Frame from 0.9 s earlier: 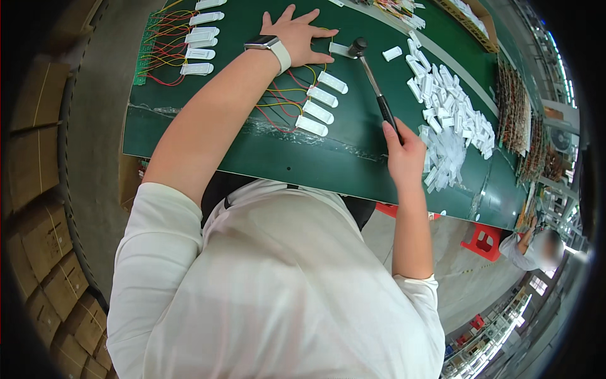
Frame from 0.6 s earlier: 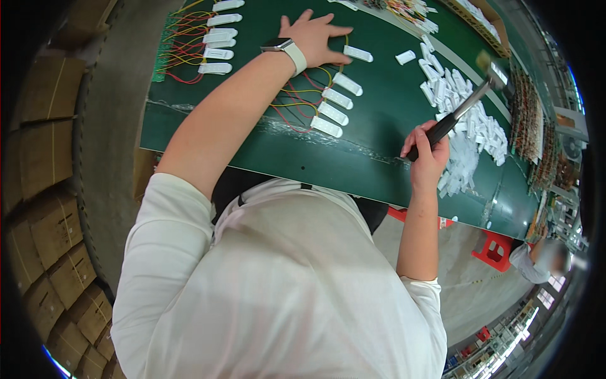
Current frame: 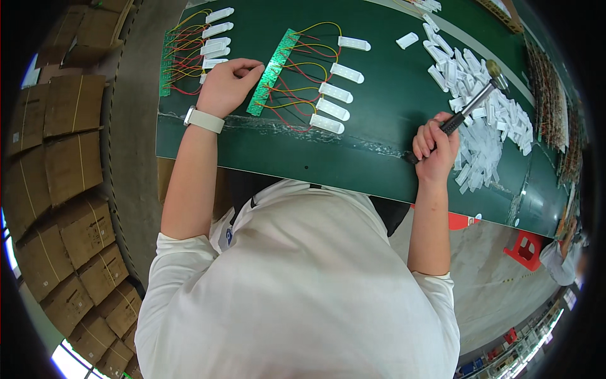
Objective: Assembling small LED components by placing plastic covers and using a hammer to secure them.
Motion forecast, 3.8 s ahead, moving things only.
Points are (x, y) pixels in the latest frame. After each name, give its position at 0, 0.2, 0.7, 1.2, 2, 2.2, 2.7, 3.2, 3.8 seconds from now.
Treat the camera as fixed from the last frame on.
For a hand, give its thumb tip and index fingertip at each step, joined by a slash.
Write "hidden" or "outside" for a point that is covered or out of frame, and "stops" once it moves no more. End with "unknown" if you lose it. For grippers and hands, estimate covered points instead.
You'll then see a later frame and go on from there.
mallet with black grip: (467, 110) (462, 108) (458, 109) (457, 106) (448, 101) (449, 102) (434, 96) (432, 96) (439, 98)
green circuit strip with wired white LED modules: (301, 78) (299, 75) (286, 54) (195, 53) stops
green circuit strip with wired white LED modules: hidden hidden hidden hidden hidden hidden outside outside (337, 47)
left hand: (262, 69)/(258, 67) (266, 66)/(262, 64) (253, 37)/(253, 38) (167, 44)/(158, 40) (224, 10)/(205, 1) (241, 4)/outside outside outside (300, 30)/(299, 30)
right hand: (433, 123)/(435, 115) (429, 121)/(431, 112) (429, 123)/(431, 113) (429, 120)/(430, 110) (417, 116)/(418, 109) (417, 121)/(418, 112) (403, 119)/(407, 111) (401, 117)/(404, 110) (409, 117)/(413, 109)

